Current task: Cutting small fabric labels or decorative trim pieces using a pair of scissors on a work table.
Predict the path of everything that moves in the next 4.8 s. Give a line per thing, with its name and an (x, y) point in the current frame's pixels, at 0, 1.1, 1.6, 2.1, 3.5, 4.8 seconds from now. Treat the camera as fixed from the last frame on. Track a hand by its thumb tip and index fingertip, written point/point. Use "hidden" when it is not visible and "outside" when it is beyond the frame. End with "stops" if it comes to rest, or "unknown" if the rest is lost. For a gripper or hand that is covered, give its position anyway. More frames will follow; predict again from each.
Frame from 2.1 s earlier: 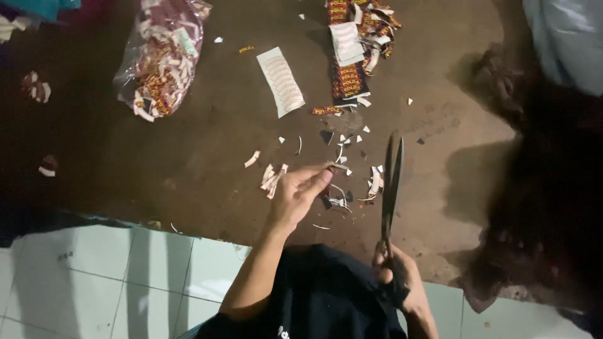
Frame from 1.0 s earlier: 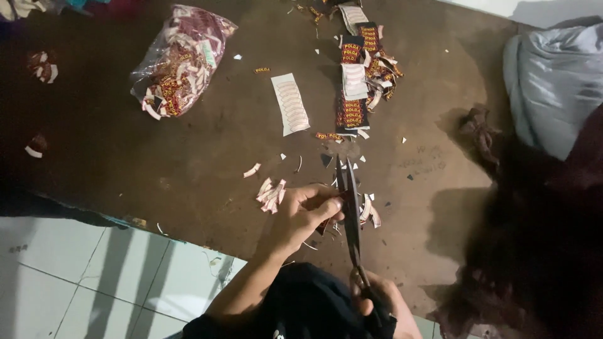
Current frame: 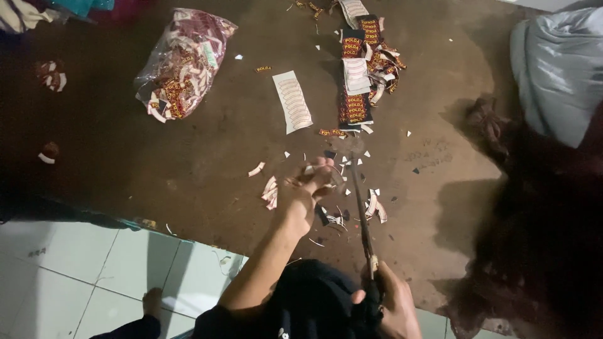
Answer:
large black scissors: (368, 245) (356, 253) (360, 252) (361, 251) (362, 251) (384, 245)
small curved fabric label: (322, 169) (318, 190) (330, 195) (333, 195) (339, 197) (327, 178)
left hand: (325, 169)/(323, 161) (323, 192)/(330, 186) (334, 198)/(339, 206) (336, 202)/(342, 200) (344, 196)/(342, 210) (333, 197)/(335, 172)
right hand: (352, 288)/(364, 287) (362, 308)/(364, 298) (359, 300)/(368, 301) (358, 296)/(368, 298) (364, 301)/(368, 299) (376, 286)/(379, 289)

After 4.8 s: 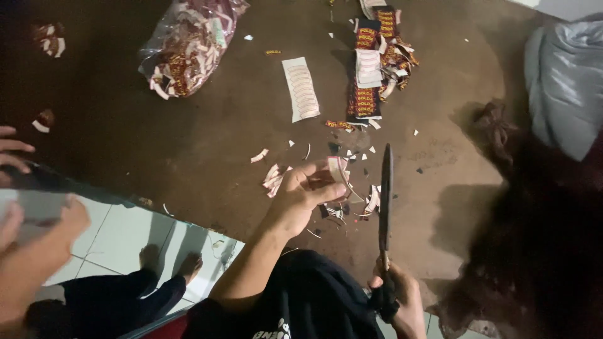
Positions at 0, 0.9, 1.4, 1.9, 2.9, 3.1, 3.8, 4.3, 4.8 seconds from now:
large black scissors: (384, 243) (358, 243) (360, 243) (361, 245) (359, 254) (358, 249) (356, 244) (357, 241) (361, 240)
small curved fabric label: (337, 172) (321, 172) (325, 173) (325, 173) (334, 161) (338, 163) (339, 162) (346, 163) (353, 177)
left hand: (342, 192)/(345, 167) (333, 181)/(323, 167) (334, 181)/(331, 177) (338, 180)/(320, 165) (331, 179)/(330, 170) (330, 183)/(330, 165) (331, 184)/(323, 161) (338, 185)/(331, 166) (347, 193)/(337, 182)
right hand: (374, 283)/(377, 286) (354, 286)/(361, 289) (350, 279)/(359, 287) (353, 280)/(360, 284) (365, 300)/(362, 295) (356, 292)/(363, 293) (353, 286)/(360, 287) (350, 284)/(363, 285) (351, 283)/(364, 282)

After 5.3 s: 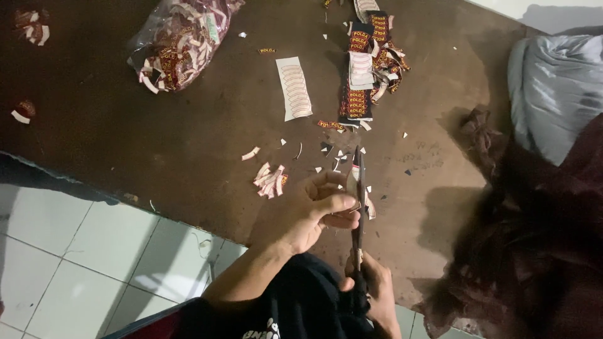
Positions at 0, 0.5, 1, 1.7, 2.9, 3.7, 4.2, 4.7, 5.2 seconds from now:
large black scissors: (358, 243) (359, 244) (361, 242) (363, 239) (367, 241) (389, 233) (401, 238) (408, 257) (392, 249)
small curved fabric label: (353, 184) (354, 196) (354, 196) (361, 202) (367, 209) (321, 173) hidden hidden hidden
small curved fabric label: hidden hidden hidden hidden hidden hidden hidden (365, 196) (364, 175)
left hand: (352, 200)/(353, 189) (349, 192)/(360, 190) (348, 197)/(358, 198) (355, 202)/(360, 198) (360, 195)/(365, 194) (322, 160)/(323, 158) (302, 184)/(300, 166) (362, 206)/(356, 198) (363, 181)/(356, 175)
right hand: (341, 276)/(356, 281) (351, 287)/(360, 287) (350, 284)/(361, 287) (351, 281)/(358, 281) (352, 278)/(361, 281) (369, 261)/(371, 272) (380, 263)/(380, 275) (386, 275)/(395, 301) (376, 272)/(378, 286)

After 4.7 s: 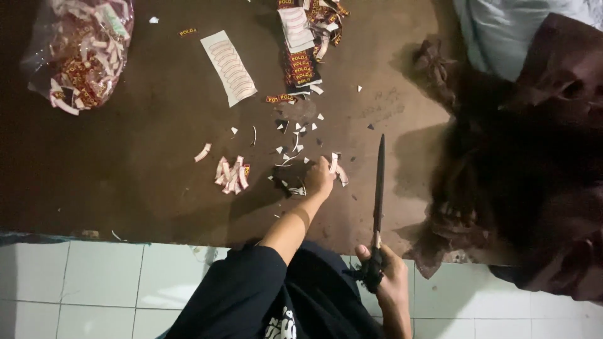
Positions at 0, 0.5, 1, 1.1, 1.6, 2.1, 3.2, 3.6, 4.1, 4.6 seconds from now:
large black scissors: (378, 221) (363, 216) (340, 226) (336, 226) (327, 225) (328, 225) (331, 227) (332, 224) (335, 218) (322, 222)
small curved fabric label: (334, 163) (319, 147) (294, 158) (287, 163) (288, 157) (286, 161) (286, 168) (283, 165) (272, 159) (246, 147)
left hand: (333, 174)/(325, 168) (319, 155)/(310, 150) (299, 167)/(298, 156) (297, 170)/(297, 164) (297, 172)/(298, 173) (301, 174)/(303, 166) (301, 178)/(308, 180) (301, 176)/(302, 186) (289, 165)/(298, 167) (260, 162)/(253, 140)
right hand: (359, 245)/(375, 267) (351, 243)/(357, 255) (344, 268)/(347, 264) (340, 270)/(343, 266) (329, 265)/(339, 268) (334, 272)/(338, 267) (337, 275)/(343, 268) (331, 266)/(341, 263) (333, 254)/(342, 260) (322, 257)/(325, 261)

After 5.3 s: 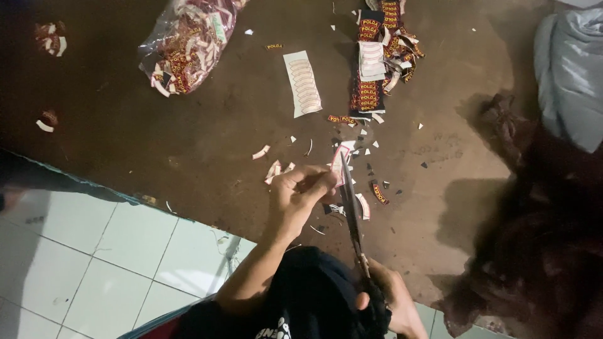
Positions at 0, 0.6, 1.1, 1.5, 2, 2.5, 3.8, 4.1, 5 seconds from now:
large black scissors: (358, 247) (360, 243) (363, 234) (368, 231) (371, 232) (372, 234) (382, 236) (382, 231) (365, 244)
small curved fabric label: (339, 163) (345, 165) (356, 170) (360, 173) (369, 179) (369, 190) (378, 201) (371, 197) (345, 182)
left hand: (334, 179)/(338, 173) (341, 180)/(344, 174) (352, 185)/(358, 183) (358, 189)/(364, 185) (366, 197)/(372, 192) (366, 181)/(367, 187) (374, 195)/(381, 187) (369, 187)/(376, 179) (347, 184)/(345, 193)
right hand: (358, 291)/(357, 288) (354, 287)/(363, 286) (358, 280)/(366, 276) (356, 276)/(367, 275) (359, 275)/(368, 274) (363, 278)/(369, 280) (360, 263)/(373, 271) (360, 260)/(373, 269) (368, 294)/(370, 292)

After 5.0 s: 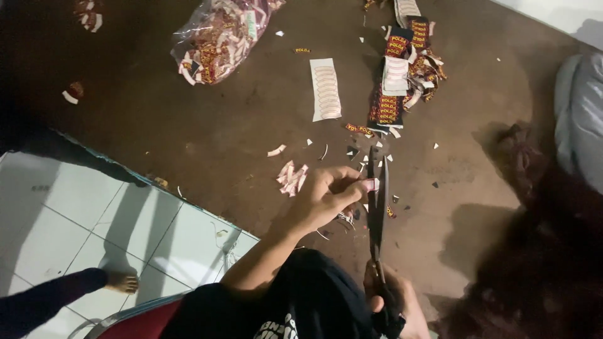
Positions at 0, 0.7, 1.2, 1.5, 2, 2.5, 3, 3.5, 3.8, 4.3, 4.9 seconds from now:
large black scissors: (376, 250) (379, 248) (379, 244) (389, 242) (388, 241) (409, 249) (415, 258) (399, 262) (390, 256) (386, 253) (384, 250)
small curved fabric label: (367, 186) (370, 191) (369, 190) (366, 195) (354, 165) (291, 167) hidden hidden hidden hidden hidden
small curved fabric label: (373, 217) (373, 217) (373, 217) (373, 217) (373, 217) (373, 217) (380, 219) (403, 197) (412, 188) (409, 185) (391, 184)
left hand: (370, 187)/(366, 197) (370, 192)/(376, 195) (371, 191)/(375, 196) (370, 186)/(378, 180) (359, 186)/(361, 153) (306, 180)/(306, 165) (359, 218)/(376, 215) (383, 194)/(380, 201) (380, 194)/(378, 199) (382, 197)/(382, 203) (372, 194)/(366, 208)
right hand: (377, 298)/(374, 298) (375, 293)/(376, 292) (367, 284)/(375, 288) (372, 277)/(381, 286) (372, 276)/(376, 284) (391, 284)/(392, 281) (397, 282)/(395, 295) (387, 285)/(388, 296) (380, 286)/(384, 297) (379, 286)/(384, 294) (375, 283)/(382, 293)

